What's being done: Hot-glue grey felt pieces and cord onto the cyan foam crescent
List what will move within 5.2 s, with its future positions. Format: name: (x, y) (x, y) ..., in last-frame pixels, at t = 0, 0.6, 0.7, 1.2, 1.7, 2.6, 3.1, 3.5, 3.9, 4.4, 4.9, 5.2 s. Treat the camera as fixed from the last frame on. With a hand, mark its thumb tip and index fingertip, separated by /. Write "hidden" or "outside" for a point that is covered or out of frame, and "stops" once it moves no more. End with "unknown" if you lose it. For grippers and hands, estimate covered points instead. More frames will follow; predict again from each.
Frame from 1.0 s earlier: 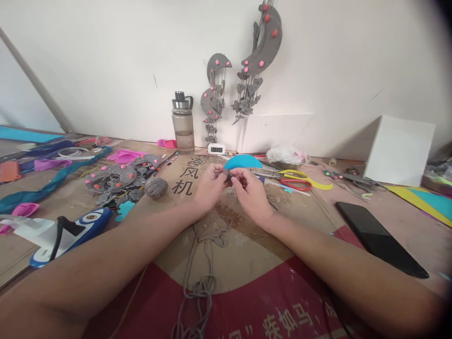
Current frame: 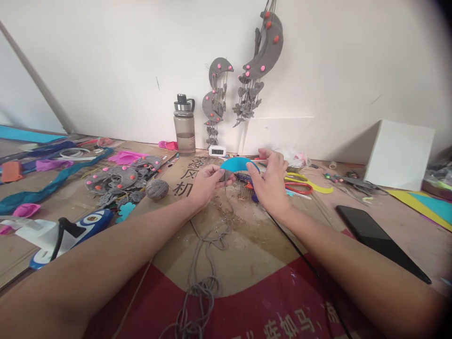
cyan foam crescent: (237, 164) (232, 159) (226, 158) (225, 157) (223, 156) (227, 159) (228, 159) (228, 160) (229, 160) (228, 159) (226, 157) (226, 157)
blue hot glue gun: (251, 185) (251, 185) (251, 185) (252, 178) (266, 161) (244, 172) stops
left hand: (227, 168)/(224, 173) (220, 166)/(217, 171) (216, 165)/(214, 169) (215, 166)/(214, 167) (215, 167)/(211, 167) (219, 169)/(214, 170) (219, 169)/(215, 170) (219, 169)/(215, 170) (219, 170)/(215, 171) (220, 169)/(215, 171) (217, 168)/(212, 168) (216, 167)/(211, 167)
right hand: (250, 163)/(259, 153) (256, 160)/(252, 167) (253, 168)/(257, 176) (253, 186)/(259, 191) (260, 172)/(265, 170) (239, 183)/(240, 172) (238, 184)/(240, 172) (238, 184)/(240, 173) stops

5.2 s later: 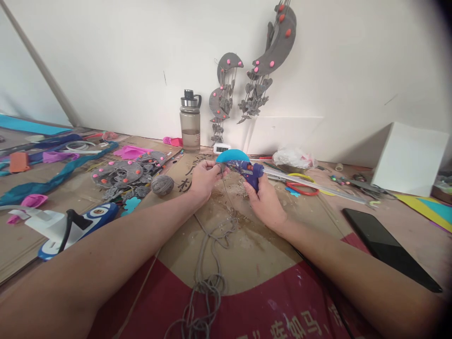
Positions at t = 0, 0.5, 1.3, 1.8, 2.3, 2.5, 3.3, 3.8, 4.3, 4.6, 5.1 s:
cyan foam crescent: (232, 154) (230, 152) (227, 149) (238, 157) (248, 161) (248, 162) (249, 163) (252, 163) stops
left hand: (223, 164)/(217, 165) (222, 163)/(216, 163) (217, 159)/(213, 160) (227, 164)/(223, 164) (235, 168)/(230, 168) (236, 168)/(231, 169) (236, 167)/(231, 170) (238, 168)/(232, 172) (237, 167)/(233, 172) (235, 169)/(234, 172) (233, 171)/(239, 172)
right hand: (246, 183)/(248, 173) (247, 182)/(250, 172) (253, 177)/(253, 178) (247, 178)/(249, 179) (241, 177)/(243, 174) (245, 174)/(244, 176) (249, 171)/(246, 175) (250, 171)/(247, 174) (250, 171)/(247, 175) (249, 173)/(246, 177) (246, 174)/(245, 178)

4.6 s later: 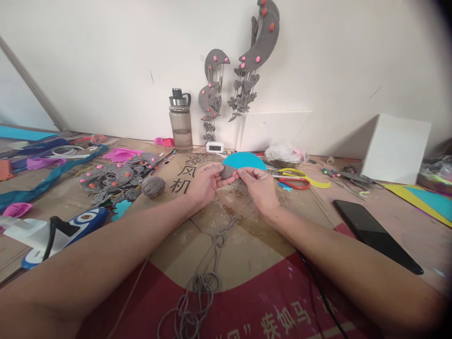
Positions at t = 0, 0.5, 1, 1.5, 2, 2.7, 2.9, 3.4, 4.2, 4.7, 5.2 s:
cyan foam crescent: (244, 161) (244, 162) (243, 160) (245, 162) (244, 163) (230, 165) (221, 165) (218, 160) (225, 158) (202, 152) hidden
grey cord: (200, 285) (200, 285) (200, 286) (200, 286) (201, 286) (200, 284) (200, 284) (200, 284) (202, 282) (203, 279) (204, 255)
left hand: (225, 167)/(225, 170) (224, 169)/(229, 170) (224, 167)/(230, 168) (226, 167)/(226, 170) (225, 166)/(225, 168) (236, 177)/(230, 176) (231, 174)/(231, 179) (230, 174)/(224, 174) (233, 171)/(228, 175) (212, 161)/(205, 166) unknown
right hand: (239, 170)/(236, 174) (236, 171)/(236, 175) (236, 172)/(236, 171) (238, 169)/(239, 172) (237, 171)/(237, 174) (234, 172)/(233, 173) (232, 173)/(228, 174) (236, 175)/(238, 170) (240, 171)/(241, 169) (227, 183)/(222, 187) (209, 234)/(208, 242)

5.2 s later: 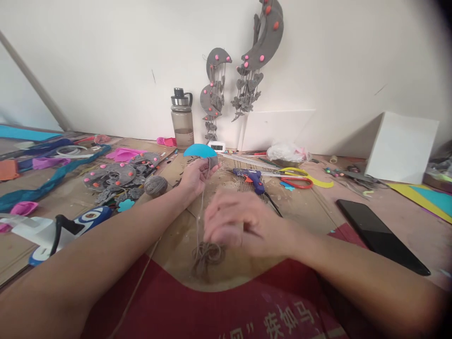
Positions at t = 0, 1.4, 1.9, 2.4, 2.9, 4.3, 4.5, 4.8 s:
cyan foam crescent: hidden (205, 149) (207, 150) (208, 150) (207, 149) (205, 149) (208, 149) (213, 154)
blue hot glue gun: (253, 178) (246, 165) (243, 167) (243, 169) (245, 168) (251, 165) (249, 171) (233, 174)
right hand: (212, 232)/(210, 240) (238, 179)/(238, 169) (237, 182)/(236, 173) (238, 182)/(237, 174) (238, 181)/(238, 173) (246, 174)/(248, 174) (248, 178)/(254, 182) (236, 174)/(242, 173)

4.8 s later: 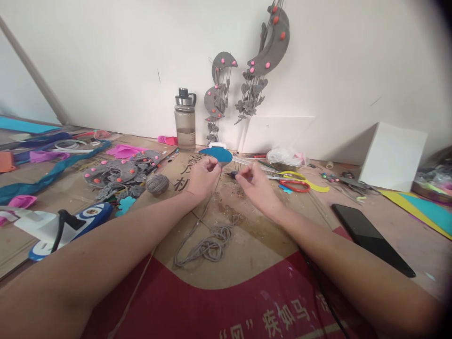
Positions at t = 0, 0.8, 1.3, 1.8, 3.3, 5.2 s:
cyan foam crescent: (216, 154) (222, 155) (222, 155) (223, 156) (223, 156) (231, 155)
left hand: (222, 166)/(220, 166) (230, 166)/(226, 168) (231, 166)/(225, 170) (230, 167)/(225, 170) (227, 168)/(227, 169) (238, 178)/(232, 173)

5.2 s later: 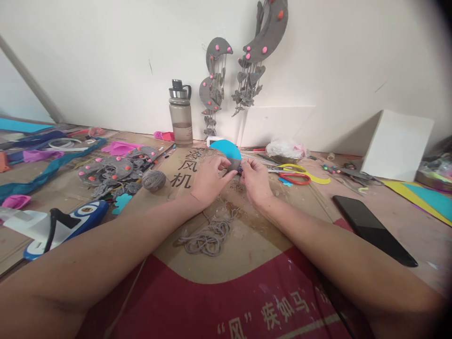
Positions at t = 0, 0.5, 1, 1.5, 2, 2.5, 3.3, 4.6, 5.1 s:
cyan foam crescent: (227, 149) (230, 153) (240, 156) (242, 155) (219, 142) (216, 142) (220, 145) (222, 151) (221, 150)
blue hot glue gun: hidden hidden hidden hidden (250, 171) (250, 171) (258, 155) (237, 161) (236, 163)
grey cord: (206, 237) (207, 238) (207, 239) (207, 239) (210, 237) (224, 245) (224, 237) stops
left hand: (235, 172)/(229, 167) (232, 169)/(228, 169) (228, 167)/(225, 166) (231, 164)/(229, 165) (208, 152)/(207, 154) (206, 153)/(205, 153) (209, 154)/(208, 156) (215, 160)/(214, 162) (214, 159)/(213, 160)

